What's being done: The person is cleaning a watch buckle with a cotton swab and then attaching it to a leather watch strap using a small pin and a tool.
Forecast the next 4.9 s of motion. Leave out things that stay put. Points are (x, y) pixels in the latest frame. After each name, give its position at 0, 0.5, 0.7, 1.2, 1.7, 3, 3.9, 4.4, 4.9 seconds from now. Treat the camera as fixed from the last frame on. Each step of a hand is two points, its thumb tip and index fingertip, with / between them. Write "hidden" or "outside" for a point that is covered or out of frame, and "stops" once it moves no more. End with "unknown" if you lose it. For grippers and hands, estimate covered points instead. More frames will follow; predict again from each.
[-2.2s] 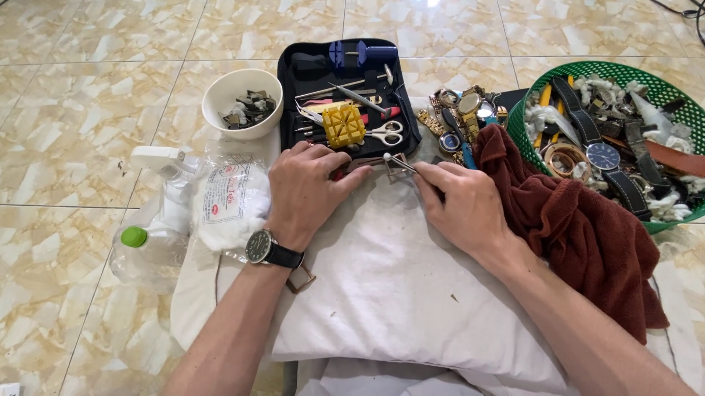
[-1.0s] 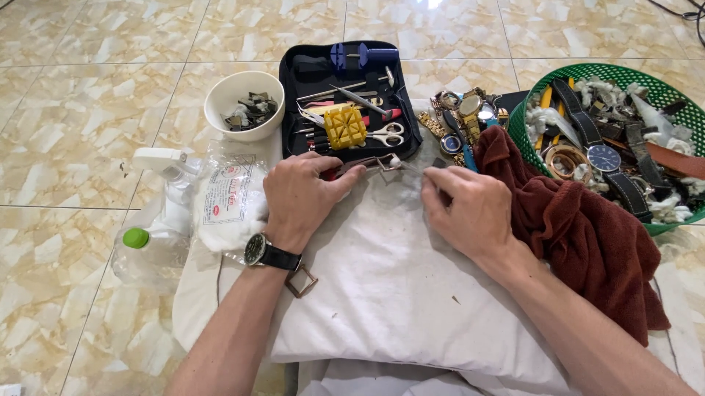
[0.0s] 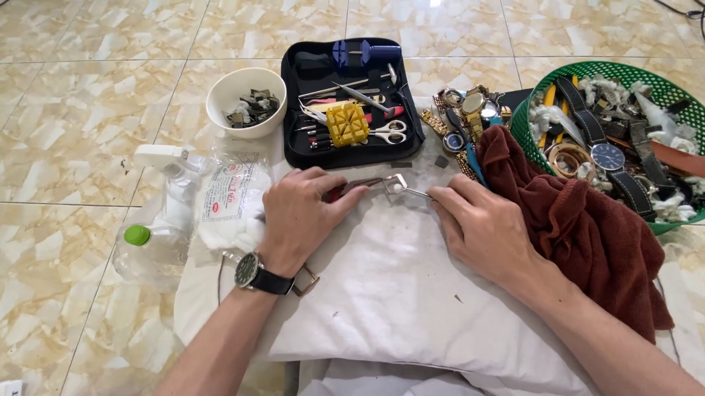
metal tweezers with cotton tip: (419, 194) (414, 200) (424, 191) (428, 185) (420, 184) (407, 194) (404, 186) (412, 181) (405, 200)
right hand: (438, 199)/(430, 194) (441, 208)/(425, 200) (446, 201)/(431, 189) (446, 197)/(434, 186) (437, 192)/(428, 185) (421, 198)/(413, 193) (420, 193)/(412, 188) (427, 188)/(419, 180) (421, 202)/(410, 198)

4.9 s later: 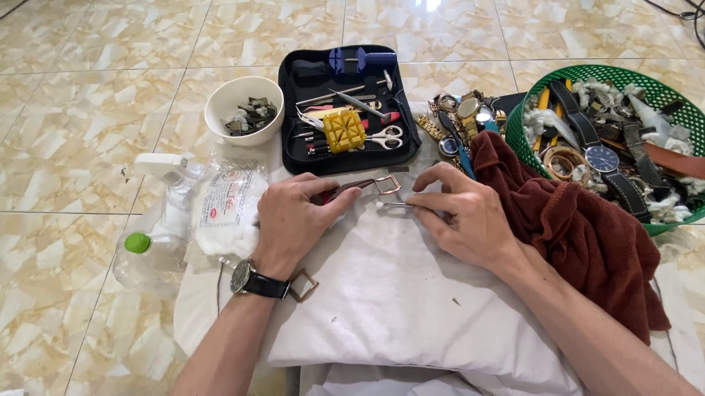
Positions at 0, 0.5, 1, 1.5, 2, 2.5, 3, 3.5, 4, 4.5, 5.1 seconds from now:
red-handled pliers: (343, 189) (342, 191) (344, 199) (350, 199) (354, 203) (356, 201) (356, 198) (356, 196) (355, 197) (355, 200) (353, 205)
metal watch buckle: (387, 185) (387, 187) (384, 193) (382, 192) (381, 192) (382, 193) (383, 189) (384, 180) (385, 183) (382, 191) (386, 202)
metal tweezers with cotton tip: (401, 205) (407, 199) (410, 186) (410, 185) (409, 187) (410, 186) (410, 183) (413, 180) (409, 184) (408, 185) (405, 189)
left hand: (357, 187)/(341, 185) (357, 192)/(341, 189) (358, 203)/(346, 186) (360, 199)/(352, 187) (367, 203)/(351, 197) (368, 205)/(356, 189) (368, 198)/(356, 187) (372, 202)/(354, 191) (371, 200)/(355, 190) (372, 205)/(356, 195) (372, 209)/(354, 199)
right hand: (416, 207)/(406, 202) (421, 200)/(408, 196) (425, 192)/(416, 188) (423, 192)/(415, 186) (424, 193)/(415, 188) (423, 194)/(416, 186) (424, 192)/(415, 184) (427, 189)/(419, 181) (425, 191)/(416, 183) (425, 193)/(415, 186) (421, 196)/(413, 189)

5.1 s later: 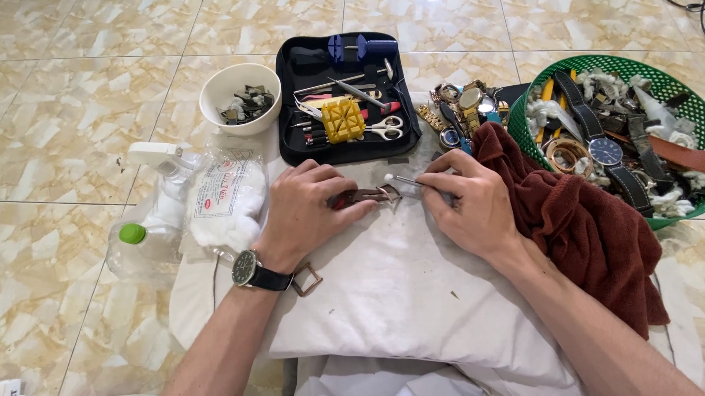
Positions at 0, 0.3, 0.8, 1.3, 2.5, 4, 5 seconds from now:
red-handled pliers: (357, 197) (349, 190) (354, 189) (353, 190) (345, 183) stops
metal watch buckle: (390, 194) (379, 190) (381, 186) (383, 187) (385, 178) stops
left hand: (375, 201)/(357, 191) (367, 193)/(351, 182) (370, 193)/(357, 180) (369, 195)/(357, 181) (358, 189)/(349, 173) (348, 175)/(355, 168) (363, 186)/(345, 174)

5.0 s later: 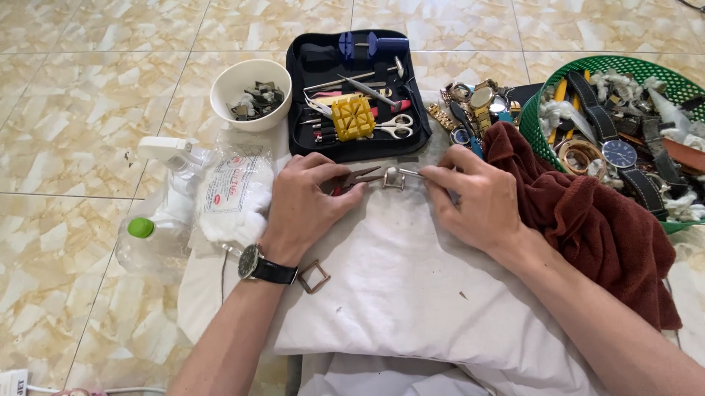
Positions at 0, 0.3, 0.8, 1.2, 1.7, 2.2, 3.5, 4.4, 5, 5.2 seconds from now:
red-handled pliers: (349, 179) (353, 186) (355, 186) (355, 186) (349, 181) (343, 179) (352, 180) (364, 183) stops
metal tweezers with cotton tip: (412, 173) (409, 179) (411, 165) (409, 161) (422, 134) stops
left hand: (368, 185)/(350, 172) (372, 190)/(354, 177) (364, 188)/(362, 172) (374, 195)/(359, 180) (370, 187)/(353, 175) (362, 181)/(339, 156) (371, 185)/(353, 171) (379, 186)/(359, 179) (380, 181)/(357, 182) (382, 178)/(357, 176)
right hand: (429, 181)/(422, 176) (422, 182)/(413, 179) (427, 170)/(421, 164) (427, 173)/(418, 167) (425, 153)/(430, 125) (399, 188)/(407, 163) (411, 179)/(416, 172) (413, 173)/(416, 170) (415, 169)/(415, 168) (424, 165)/(425, 162)

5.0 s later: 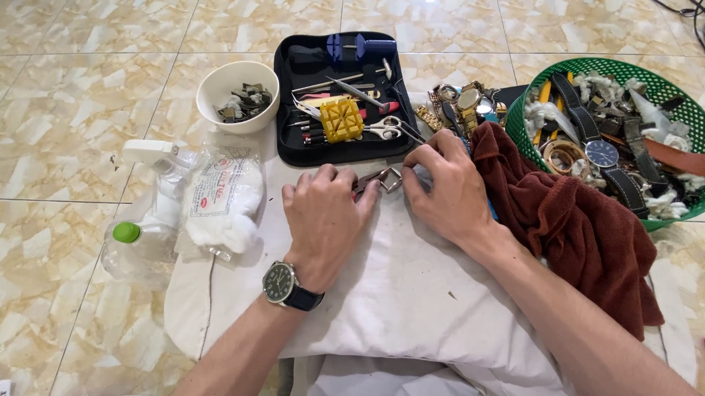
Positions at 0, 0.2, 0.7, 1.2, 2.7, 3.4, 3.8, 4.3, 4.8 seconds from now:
red-handled pliers: (361, 185) (358, 180) (339, 164) (332, 160) (322, 156) (334, 173) (338, 172) (329, 164) (324, 161)
metal watch buckle: (390, 179) (390, 174) (373, 154) (361, 150) (364, 163) (364, 163) (366, 163) (353, 150) (350, 141)
blue and black toothbrush: (466, 147) (466, 147) (462, 146) (464, 137) (395, 204) (409, 205) (411, 204) (407, 203) (401, 200)
left hand: (373, 182)/(351, 183) (376, 179)/(351, 177) (356, 169)/(334, 161) (347, 164)/(325, 159) (341, 153)/(325, 152) (362, 182)/(336, 165) (354, 170)/(337, 164) (342, 167)/(324, 164) (341, 161)/(321, 161)
right hand: (408, 170)/(408, 169) (417, 166)/(417, 163) (462, 157)/(461, 140) (465, 151)/(459, 142) (388, 206)/(364, 193) (401, 212)/(385, 201) (403, 210)/(385, 201) (403, 204)/(382, 196) (394, 202)/(373, 191)

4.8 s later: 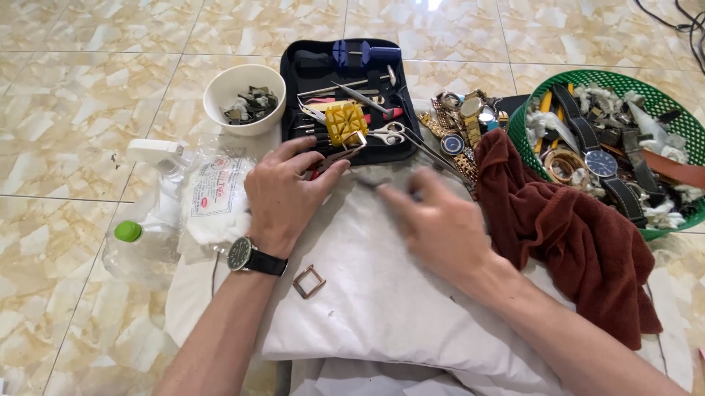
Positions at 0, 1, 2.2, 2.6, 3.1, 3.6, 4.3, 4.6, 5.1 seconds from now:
metal watch buckle: (355, 142) (356, 149) (359, 169) stops
blue and black toothbrush: (410, 201) (406, 216) (459, 213) (438, 225) (393, 225) (431, 199) (456, 185) (457, 188) (444, 195)
right hand: (397, 204)/(376, 192) (387, 226)/(368, 215) (450, 221)/(435, 207) (430, 233)/(403, 215) (371, 233)/(355, 219) (419, 214)/(398, 194) (450, 203)/(433, 177) (447, 204)/(430, 186) (438, 205)/(423, 191)

